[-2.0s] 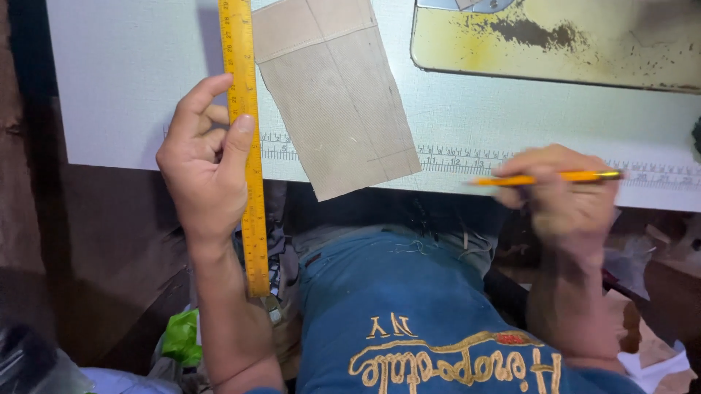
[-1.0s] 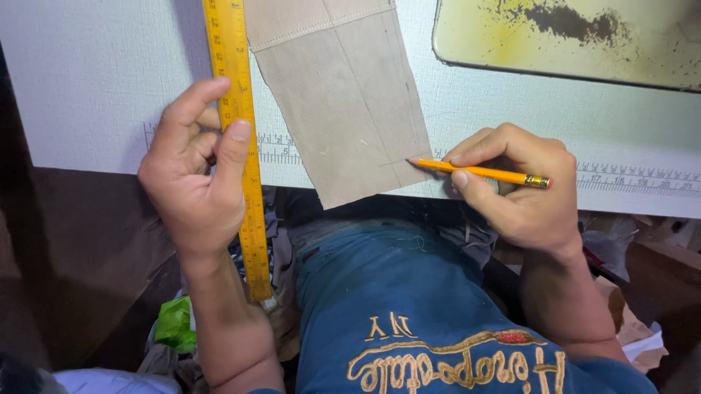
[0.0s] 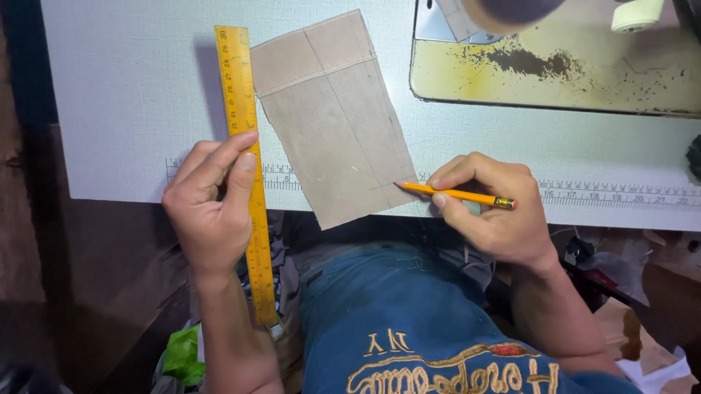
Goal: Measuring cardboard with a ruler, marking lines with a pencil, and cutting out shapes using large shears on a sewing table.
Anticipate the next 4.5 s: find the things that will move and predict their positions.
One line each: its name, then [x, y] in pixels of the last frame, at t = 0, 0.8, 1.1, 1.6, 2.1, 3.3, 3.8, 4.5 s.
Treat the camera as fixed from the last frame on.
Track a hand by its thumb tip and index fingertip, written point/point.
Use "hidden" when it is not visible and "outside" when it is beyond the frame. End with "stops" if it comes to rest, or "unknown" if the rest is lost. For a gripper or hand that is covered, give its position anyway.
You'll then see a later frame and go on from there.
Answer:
yellow ruler: [249, 175] [325, 182] [343, 165] [344, 170] [352, 163] [376, 148] stops
left hand: [249, 153]/[251, 134] [325, 187]/[330, 143] [342, 179]/[348, 130] [341, 182]/[348, 133] [352, 173]/[358, 124] [392, 196]/[372, 102] stops

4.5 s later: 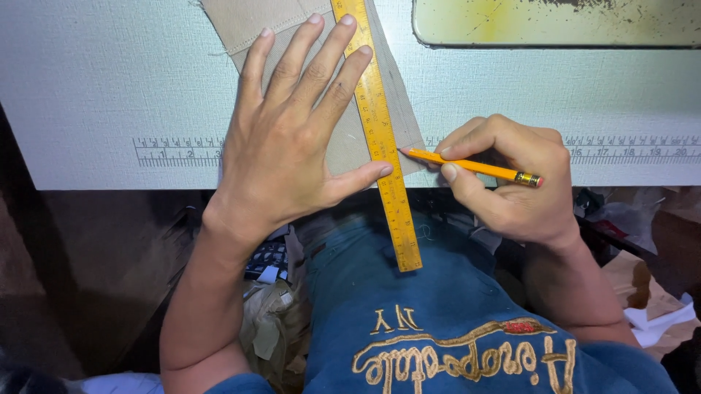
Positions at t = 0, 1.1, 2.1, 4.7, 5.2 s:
yellow ruler: [376, 109] [376, 108] [377, 111] [343, 121] [344, 121]
yellow pencil: [471, 165] [477, 154] [411, 19] hidden hidden
left hand: [393, 164]/[367, 51] [395, 163]/[367, 49] [398, 165]/[367, 51] [379, 164]/[308, 56] [381, 163]/[308, 59]
right hand: [444, 166]/[449, 160] [450, 148]/[452, 138] [387, 21]/outside unknown

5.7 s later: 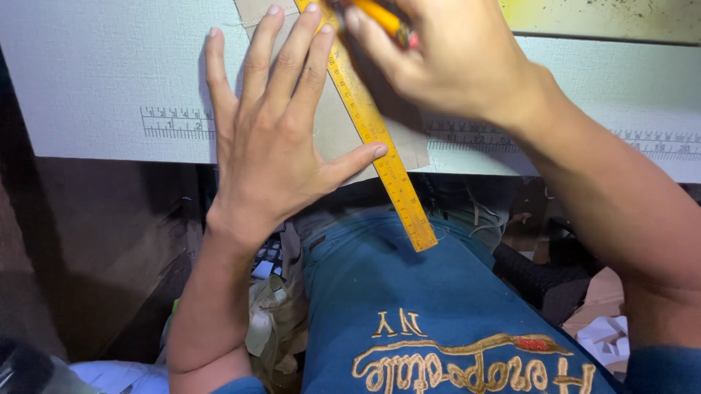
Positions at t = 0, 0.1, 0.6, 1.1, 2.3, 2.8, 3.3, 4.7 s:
yellow ruler: [359, 102] [358, 102] [356, 99] [360, 104] [589, 23] stops
yellow pencil: [375, 13] [401, 85] [471, 160] [474, 144] hidden hidden hidden hidden
wide beige fabric panel: [334, 71] [334, 71] [334, 71] [334, 71] [334, 71] [296, 66] stops
left hand: [391, 146]/[326, 31] [388, 145]/[326, 26] [390, 141]/[327, 24] [390, 144]/[326, 24] [322, 138]/[261, 55] [360, 120]/outside [357, 124]/[291, 0] [354, 124]/outside
right hand: [364, 38]/[347, 18] [389, 92]/[375, 83] [450, 159]/[436, 144] [446, 141]/[432, 139] unknown

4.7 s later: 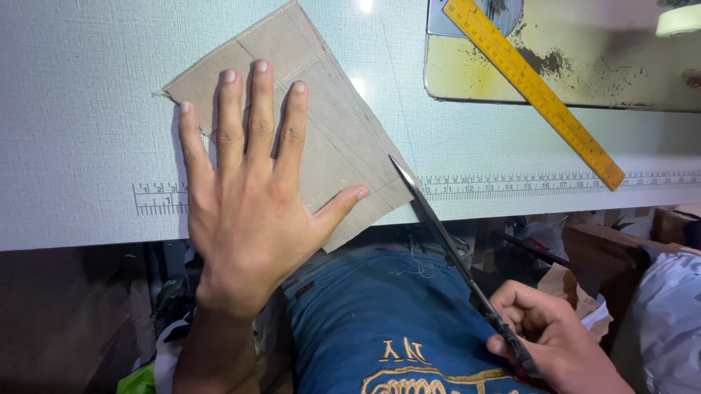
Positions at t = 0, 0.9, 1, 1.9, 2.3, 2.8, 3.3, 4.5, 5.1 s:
large metal shears: [458, 263] [432, 214] [427, 209] [411, 184] [438, 228] [420, 206] [423, 210] [470, 204] [500, 269]
wide beige fabric panel: [301, 129] [303, 128] [303, 130] [304, 129] [340, 180] [340, 168] [338, 166] [299, 154] [288, 123]
left hand: [370, 189]/[300, 80] [373, 191]/[296, 80] [372, 190]/[297, 79] [374, 186]/[296, 78] [389, 210]/[324, 128] [371, 173]/[322, 96] [371, 170]/[322, 96] [351, 157]/[296, 64] [343, 152]/[281, 60]
right hand: [480, 333]/[499, 331] [454, 291]/[470, 282] [447, 284]/[466, 277] [427, 255]/[442, 253] [450, 298]/[467, 291] [434, 282]/[454, 274] [440, 284]/[456, 280] [503, 290]/[493, 271] [543, 336]/[526, 316]

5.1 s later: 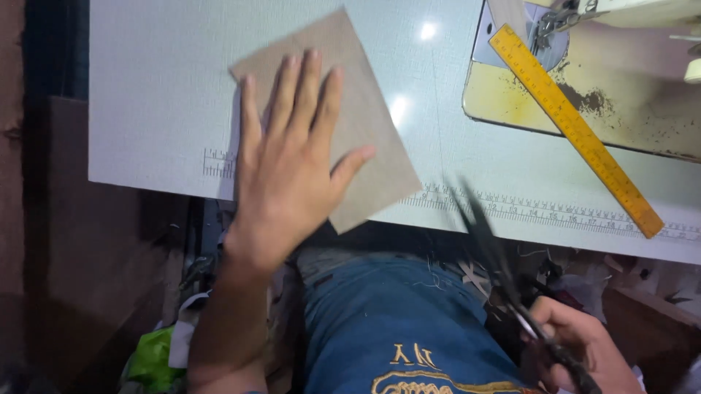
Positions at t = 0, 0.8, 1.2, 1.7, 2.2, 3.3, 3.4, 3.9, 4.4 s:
large metal shears: [510, 293] [461, 270] [465, 273] [465, 275] [449, 248] [476, 288] [474, 288] [461, 269] [463, 271]
wide beige fabric panel: [332, 120] [321, 111] [321, 108] [320, 104] [320, 101] [359, 163] [363, 158] [361, 154] [361, 152]
left hand: [374, 151]/[335, 67] [377, 192]/[331, 108] [378, 195]/[331, 108] [375, 197]/[330, 108] [376, 197]/[314, 99] [376, 189]/[337, 120] [377, 182]/[335, 113] stops
right hand: [544, 363]/[532, 346] [482, 339]/[496, 335] [488, 339]/[495, 333] [492, 353]/[507, 339] [471, 326]/[482, 309] [504, 360]/[503, 345] [493, 358]/[498, 339] [478, 336]/[488, 324] [481, 340]/[488, 326]

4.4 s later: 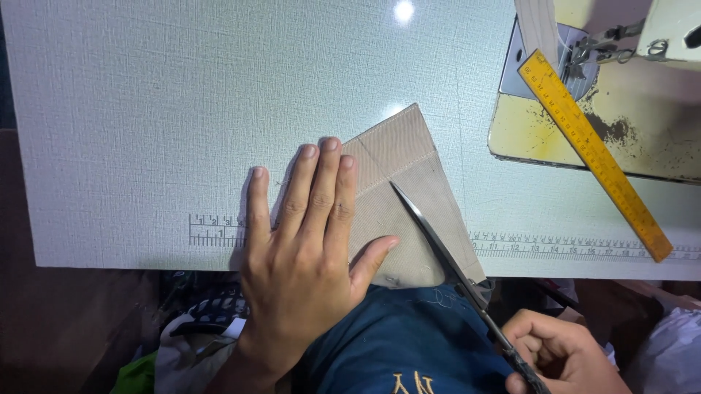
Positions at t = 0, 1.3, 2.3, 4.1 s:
large metal shears: [476, 301] [454, 266] [445, 258] outside
wide beige fabric panel: [383, 206] [369, 206] [370, 210] [347, 211]
left hand: [402, 233]/[348, 159] [402, 237]/[349, 157] [399, 236]/[347, 156] [327, 135]/[316, 147]
right hand: [501, 379]/[505, 359] [476, 345]/[481, 323] [462, 335]/[475, 318] [693, 201]/outside

